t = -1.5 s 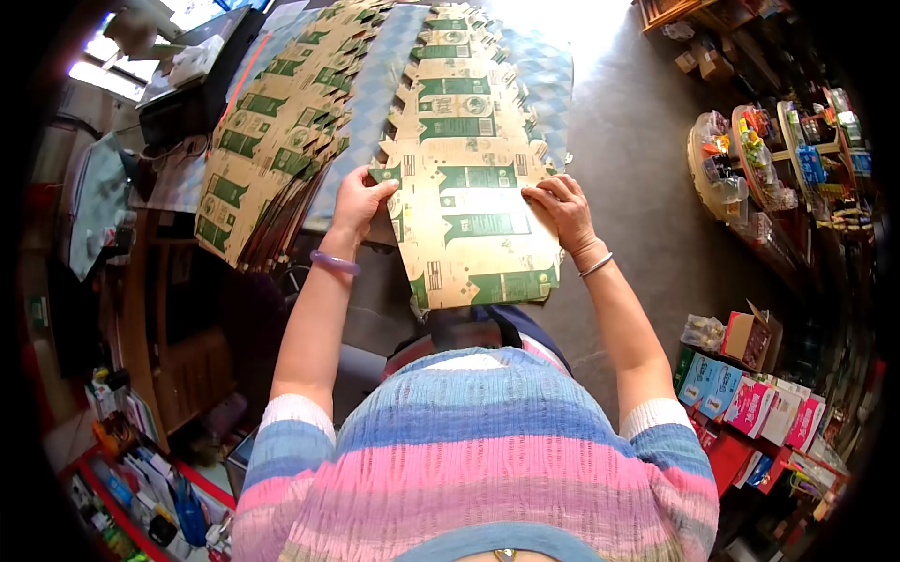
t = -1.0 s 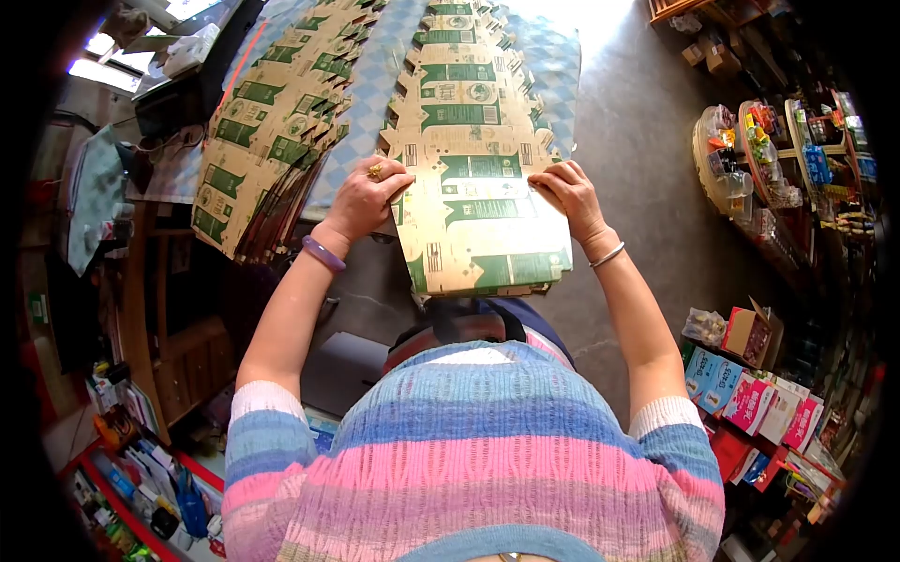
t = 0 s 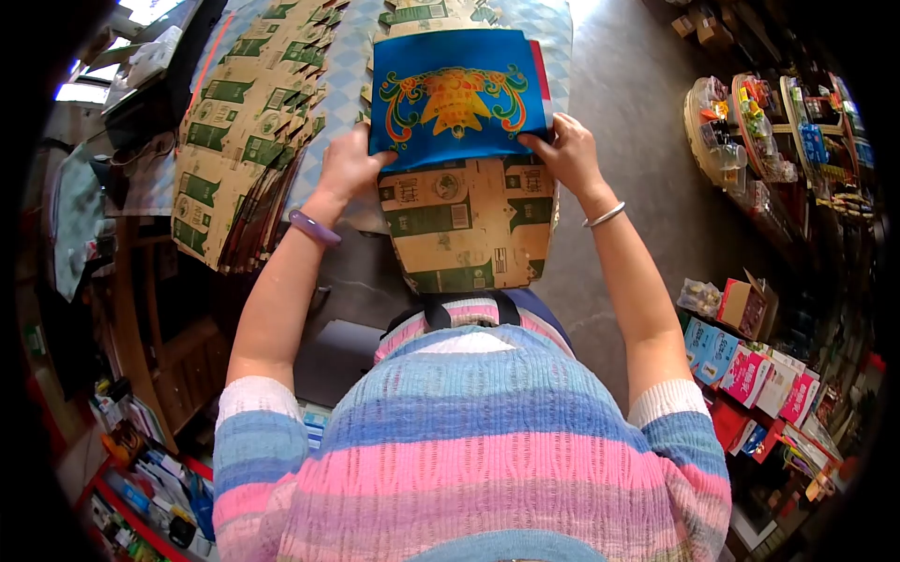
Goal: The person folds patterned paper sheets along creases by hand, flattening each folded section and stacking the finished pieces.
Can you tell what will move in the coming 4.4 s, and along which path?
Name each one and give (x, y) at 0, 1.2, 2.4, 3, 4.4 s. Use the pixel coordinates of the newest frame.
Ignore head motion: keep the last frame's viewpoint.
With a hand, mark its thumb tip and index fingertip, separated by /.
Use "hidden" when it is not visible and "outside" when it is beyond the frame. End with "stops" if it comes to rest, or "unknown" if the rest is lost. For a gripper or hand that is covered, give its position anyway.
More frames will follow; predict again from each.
green-printed brown paper sheet with blue decorated underside: (453, 84) (455, 91) (448, 86) (448, 77) (484, 101)
left hand: (392, 154)/(373, 136) (440, 144)/(446, 98) (444, 136)/(455, 99) (444, 137)/(458, 97) (337, 109)/(345, 91)
right hand: (521, 140)/(537, 131) (507, 121)/(531, 121) (464, 111)/(459, 78) (484, 111)/(480, 83) (507, 212)/(506, 203)

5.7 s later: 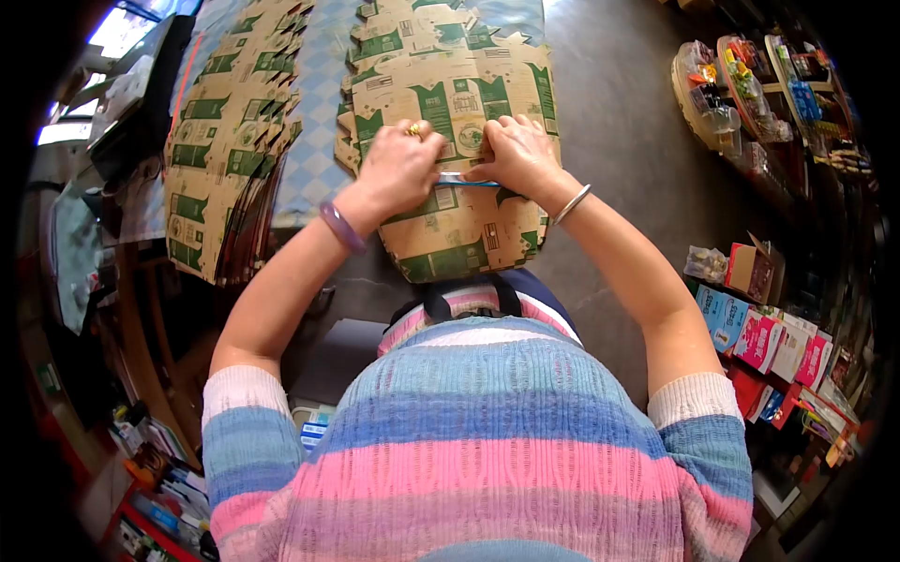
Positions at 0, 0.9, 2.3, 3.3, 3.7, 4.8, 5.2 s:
green-printed brown paper sheet with blue decorated underside: (450, 101) (450, 99) (617, 166) (595, 123) (544, 161) stops
green-printed brown paper sheet with serrated edges: (457, 225) (457, 225) (457, 225) (457, 225) (457, 225) (457, 225) (439, 113)
left hand: (438, 172)/(441, 141) (447, 154)/(460, 124) (500, 124)/(499, 90) (450, 138)/(454, 100) (450, 137)/(452, 101) (453, 141)/(446, 107) (454, 143)/(448, 108)
right hand: (470, 173)/(493, 148) (451, 149)/(450, 110) (672, 211)/(667, 206) (631, 160)/(639, 146) (593, 188)/(599, 184) (542, 107)/(532, 106) (539, 108)/(529, 107)

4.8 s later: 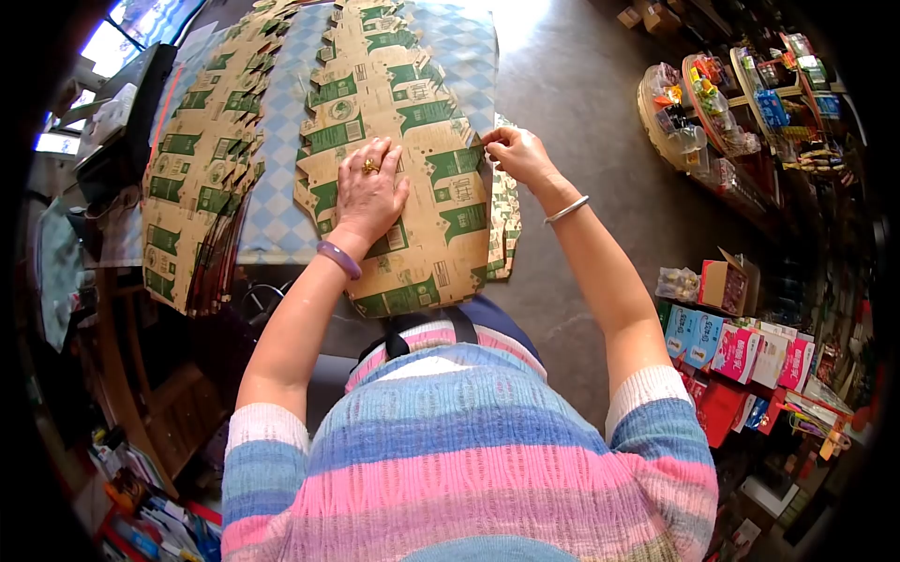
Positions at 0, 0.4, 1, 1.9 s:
left hand: (404, 181)/(396, 148) (404, 184)/(398, 150) (403, 184)/(398, 149) (283, 179)/(284, 158)
right hand: (490, 144)/(482, 143) (487, 144)/(478, 144) (486, 143)/(480, 141) (473, 148)/(461, 145)

